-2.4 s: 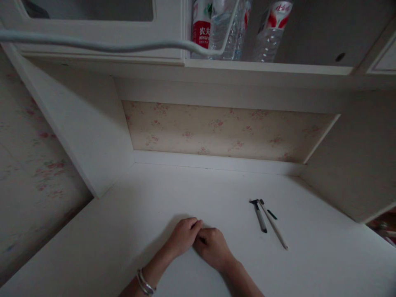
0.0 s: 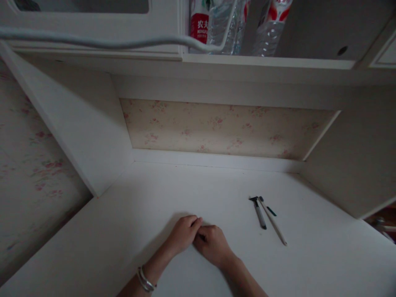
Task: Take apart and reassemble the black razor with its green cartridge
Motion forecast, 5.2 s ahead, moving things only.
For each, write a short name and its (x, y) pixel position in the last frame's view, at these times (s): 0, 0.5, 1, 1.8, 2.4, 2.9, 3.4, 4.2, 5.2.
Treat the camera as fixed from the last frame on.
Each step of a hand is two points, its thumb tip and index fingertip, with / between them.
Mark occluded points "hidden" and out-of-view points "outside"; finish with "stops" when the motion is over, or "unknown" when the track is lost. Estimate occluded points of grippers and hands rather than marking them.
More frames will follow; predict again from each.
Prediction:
black and grey razor: (259, 213) (259, 213) (259, 213) (259, 213) (259, 213) (258, 216) (228, 215) (193, 209) (150, 189)
left hand: (201, 218)/(199, 231) (201, 218)/(198, 231) (201, 218)/(199, 231) (201, 215)/(201, 230) (200, 215)/(199, 230) (200, 215)/(199, 230) (203, 218)/(202, 227) (197, 213)/(199, 216) (152, 194)/(149, 198)
right hand: (199, 237)/(195, 244) (199, 237)/(196, 244) (199, 237)/(195, 244) (199, 231)/(192, 237) (244, 201)/(241, 201) (256, 204)/(259, 204) (234, 205)/(233, 206) (196, 202)/(199, 201) (274, 222)/(276, 229)

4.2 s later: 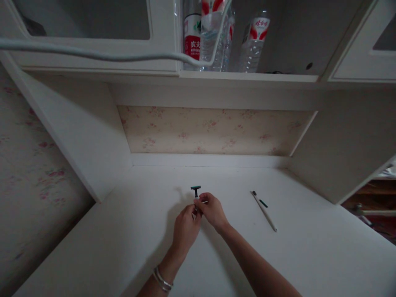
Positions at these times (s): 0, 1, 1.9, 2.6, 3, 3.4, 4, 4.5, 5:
black and grey razor: (197, 200) (153, 191) (152, 190) (155, 189) (156, 189) (155, 190) (151, 188) stops
white toothbrush: (265, 212) (262, 206) (160, 192) stops
green razor cartridge: (264, 203) (264, 203) (264, 203) (264, 203) (264, 204) (239, 199) (167, 191) (165, 191) (164, 190)
left hand: (197, 210)/(199, 212) (153, 196)/(150, 200) (153, 195)/(153, 196) (156, 195)/(153, 192) (157, 196)/(154, 191) (157, 195)/(154, 192) (157, 195)/(156, 192) (157, 195)/(157, 193) (155, 192)/(155, 192)
right hand: (196, 200)/(199, 199) (266, 213)/(268, 218) (159, 197)/(159, 203) (205, 189)/(206, 194) (262, 198)/(266, 201) (236, 194)/(238, 199) (168, 186)/(170, 190) (165, 190)/(167, 193) (173, 187)/(170, 192)

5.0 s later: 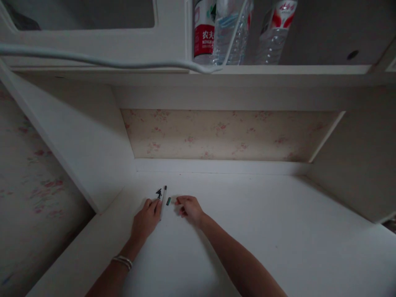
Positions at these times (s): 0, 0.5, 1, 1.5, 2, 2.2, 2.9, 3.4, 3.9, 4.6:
left hand: (160, 203)/(160, 202) (167, 207)/(162, 218) (215, 229)/(209, 245) (214, 231)/(209, 249) stops
right hand: (179, 198)/(176, 203) (207, 233)/(207, 257) (210, 232)/(208, 261) (208, 234)/(205, 265) stops

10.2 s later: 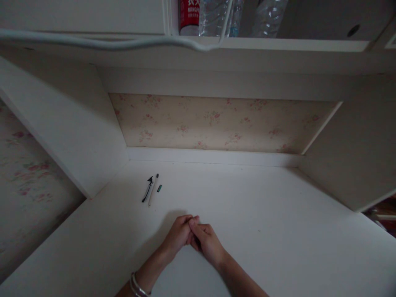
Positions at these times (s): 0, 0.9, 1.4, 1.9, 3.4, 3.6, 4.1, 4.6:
black and grey razor: (148, 190) (148, 190) (148, 190) (148, 190) (147, 180) (159, 182) (195, 199) (203, 209)
left hand: (201, 217)/(194, 230) (201, 217)/(194, 229) (201, 217)/(194, 229) (178, 206)/(171, 217) (147, 186)/(145, 189) (157, 189)/(157, 187) (198, 205)/(196, 204) (205, 216)/(205, 214)
right hand: (193, 219)/(189, 246) (193, 219)/(190, 246) (192, 219)/(189, 246) (194, 215)/(188, 239) (191, 218)/(186, 240) (190, 218)/(187, 240) (199, 211)/(196, 231) (203, 211)/(201, 203)

